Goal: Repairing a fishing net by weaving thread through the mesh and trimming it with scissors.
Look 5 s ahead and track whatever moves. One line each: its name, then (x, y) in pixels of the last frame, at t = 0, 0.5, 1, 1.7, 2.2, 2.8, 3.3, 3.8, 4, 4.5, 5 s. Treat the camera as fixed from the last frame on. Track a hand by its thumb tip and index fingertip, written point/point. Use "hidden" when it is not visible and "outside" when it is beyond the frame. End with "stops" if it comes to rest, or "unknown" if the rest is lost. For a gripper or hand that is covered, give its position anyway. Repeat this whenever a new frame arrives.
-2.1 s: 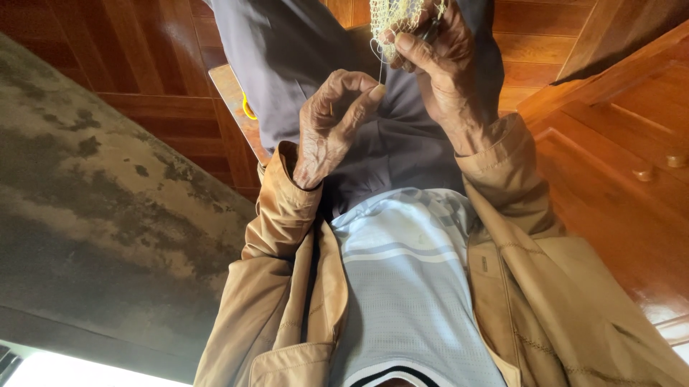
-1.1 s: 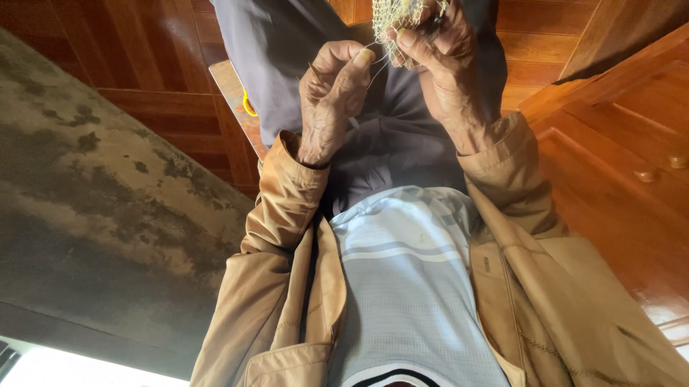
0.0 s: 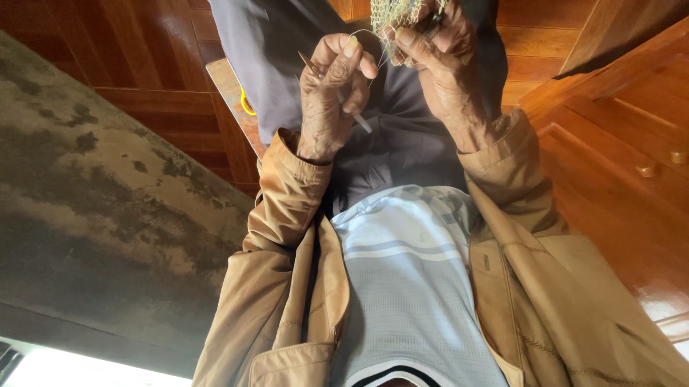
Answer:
pale yellow fishing net: (395, 14) (397, 17) (394, 23) (396, 23) (396, 29) (401, 29) (393, 31) (402, 28) (398, 28) (422, 13) (425, 9)
netting needle wound with white thread: (339, 97) (333, 95) (324, 93) (324, 93) (320, 92) (330, 129) (296, 90) (141, 127) (142, 146) (269, 71) (336, 81)
left hand: (351, 46)/(356, 55) (341, 40)/(346, 46) (334, 34)/(340, 42) (337, 36)/(341, 46) (338, 33)/(343, 45) (349, 59)/(349, 55) (346, 102)/(343, 102) (242, 102)/(232, 109) (233, 109)/(219, 120) (270, 62)/(284, 78) (330, 88)/(338, 89)
right hand: (397, 33)/(417, 19) (401, 32)/(419, 21) (397, 51)/(424, 16) (394, 62)/(420, 37) (395, 63)/(420, 37) (394, 54)/(415, 33) (386, 61)/(406, 2) (394, 53)/outside (391, 54)/(410, 1) (447, 18)/(454, 8) (456, 15)/(464, 6)

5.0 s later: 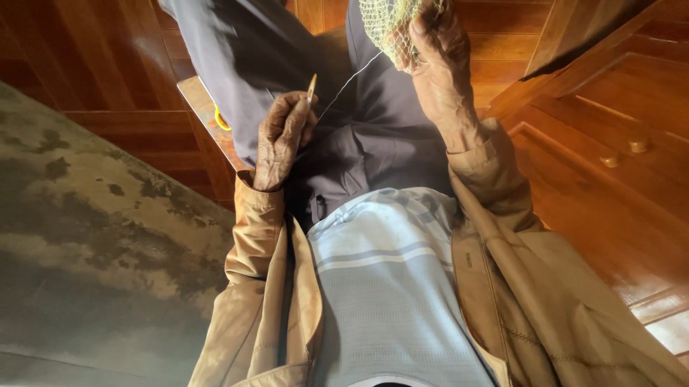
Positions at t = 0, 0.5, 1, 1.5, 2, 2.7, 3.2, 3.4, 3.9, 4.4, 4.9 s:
pale yellow fishing net: (388, 24) (384, 23) (387, 19) (367, 27) (344, 31) (330, 74) (295, 66) (283, 58) (294, 35) (294, 21) (299, 19)
netting needle wound with white thread: (309, 95) (320, 93) (345, 100) (321, 99) (312, 126) (296, 168) (278, 155) (266, 152) (261, 124) (264, 98) (263, 90)
left hand: (303, 102)/(311, 103) (318, 101)/(319, 89) (342, 105)/(351, 91) (325, 110)/(328, 94) (307, 135)/(314, 124) (285, 167)/(290, 171) (277, 149)/(277, 152) (262, 162)/(263, 147) (214, 176)/(269, 107) (262, 116)/(266, 90) (243, 131)/(260, 85)
right hand: (417, 28)/(423, 19) (409, 29)/(416, 27) (403, 45)/(408, 41) (390, 64)/(395, 57) (380, 90)/(384, 81) (372, 118)/(379, 115) (341, 100)/(348, 96) (328, 88)/(335, 83) (326, 62)/(331, 56) (324, 46)/(328, 39) (322, 41)/(329, 36)

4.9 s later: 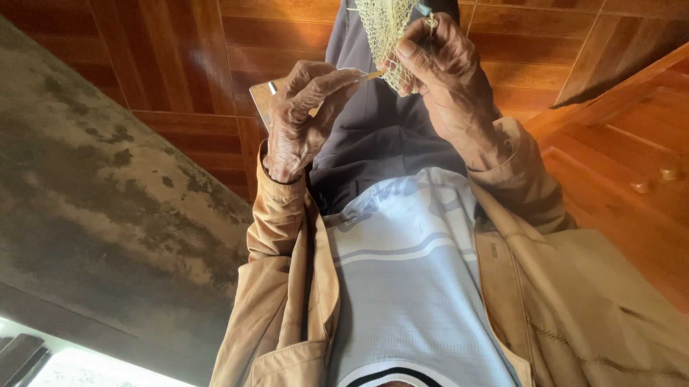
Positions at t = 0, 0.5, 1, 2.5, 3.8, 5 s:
pale yellow fishing net: (384, 30) (388, 33) outside outside outside outside
netting needle wound with white thread: (354, 82) (361, 91) (387, 70) (364, 123) (340, 76) (366, 65)
left hand: (334, 113)/(351, 78) (359, 107)/(367, 84) (386, 78)/(381, 56) (331, 80)/(346, 74) (359, 86)/(370, 65) (379, 67)/(385, 49)
right hand: (401, 48)/(406, 45) (408, 55)/(411, 52) (401, 32)/(407, 33) outside (429, 0)/(441, 3) (422, 11)/(430, 10)

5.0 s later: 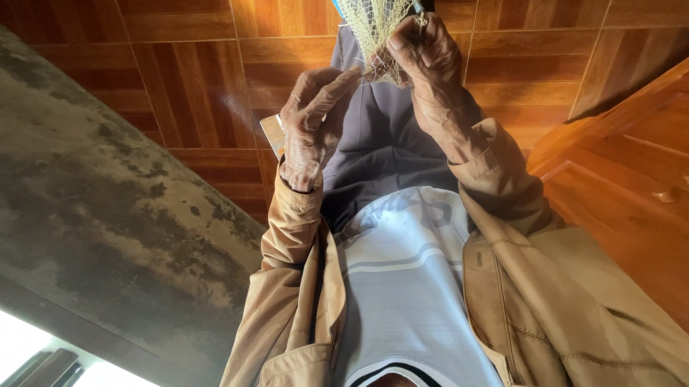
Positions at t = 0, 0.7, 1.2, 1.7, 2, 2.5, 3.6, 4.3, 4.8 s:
pale yellow fishing net: (374, 27) (374, 27) (375, 27) (379, 32) (381, 33) (380, 36) (384, 48) stops
netting needle wound with white thread: (342, 86) (337, 90) (332, 93) (319, 125) (308, 125) (285, 132) (326, 133) (318, 128) (300, 132)
left hand: (356, 87)/(355, 70) (350, 94)/(348, 68) (318, 98)/(337, 72) (280, 156)/(293, 104) (262, 131)/(284, 98) (218, 147)/(240, 117) (365, 120)/(364, 102) (352, 114)/(351, 109) (336, 109)/(334, 105)
right hand: (392, 37)/(400, 36) (393, 40)/(400, 43) (392, 44)/(401, 44) (399, 42)/(406, 47) (402, 43)/(411, 46) (402, 41)/(411, 46) (405, 40)/(412, 36) stops

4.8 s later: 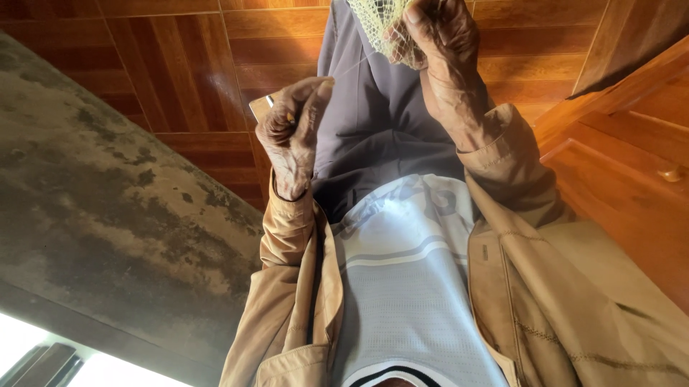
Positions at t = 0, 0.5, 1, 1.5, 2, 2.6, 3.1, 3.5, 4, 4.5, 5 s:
pale yellow fishing net: (379, 24) (380, 24) (381, 24) (383, 25) (380, 19) (375, 15) (386, 13) (378, 13) (378, 17) (385, 14) (386, 6)
netting needle wound with white thread: (290, 117) (285, 119) (272, 124) hidden hidden hidden hidden hidden (266, 122) (340, 111) (394, 103)
left hand: (328, 91)/(326, 86) (322, 90)/(320, 86) (310, 93)/(310, 89) (295, 97)/(291, 95) (303, 149)/(313, 119) (330, 111)/(330, 163) (312, 94)/(316, 105) (304, 83)/(311, 93) (276, 92)/(282, 99) (413, 135)/(428, 107) (290, 122)/(286, 113)
right hand: (410, 11)/(414, 6) (412, 10)/outside (415, 9)/outside (420, 7)/outside (410, 11)/(416, 7) (409, 18)/(415, 18) (430, 9)/(430, 12) (406, 41)/(423, 15) (409, 55)/(419, 33) (434, 27)/(440, 15) (426, 32)/(437, 11)

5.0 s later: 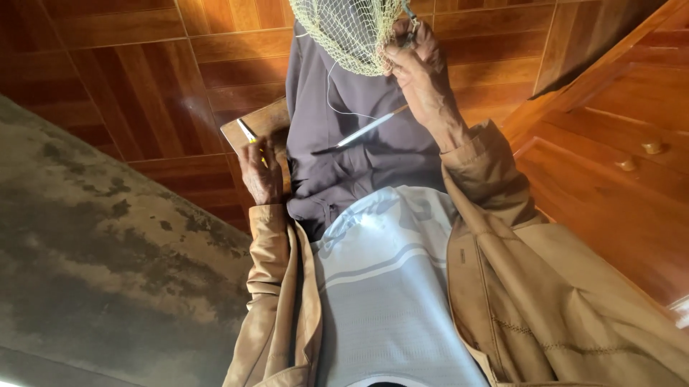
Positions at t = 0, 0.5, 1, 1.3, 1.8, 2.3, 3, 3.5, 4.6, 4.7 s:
pale yellow fishing net: (350, 30) (352, 31) (353, 34) (353, 37) (350, 35) (348, 23) (343, 8) outside stops
yellow-handled scissors: (252, 140) (254, 140) (250, 141) (249, 147) (253, 148) (250, 155) (262, 143) (268, 158) (288, 195) (290, 199)
left hand: (269, 144)/(264, 135) (267, 144)/(257, 137) (261, 152)/(250, 140) (262, 154)/(243, 146) (265, 158)/(244, 144) (268, 162)/(251, 148) (274, 147)/(261, 132) (278, 154)/(267, 136) (280, 154)/(271, 138) (280, 155)/(272, 143)
right hand: (391, 52)/(398, 32) (386, 62)/(402, 33) (385, 59)/(399, 35) (388, 46)/(400, 32) (383, 51)/(395, 39) (383, 45)/(393, 35) (386, 52)/(394, 41) (386, 51)/(402, 44) (384, 87)/(402, 79) (380, 94)/(399, 85)

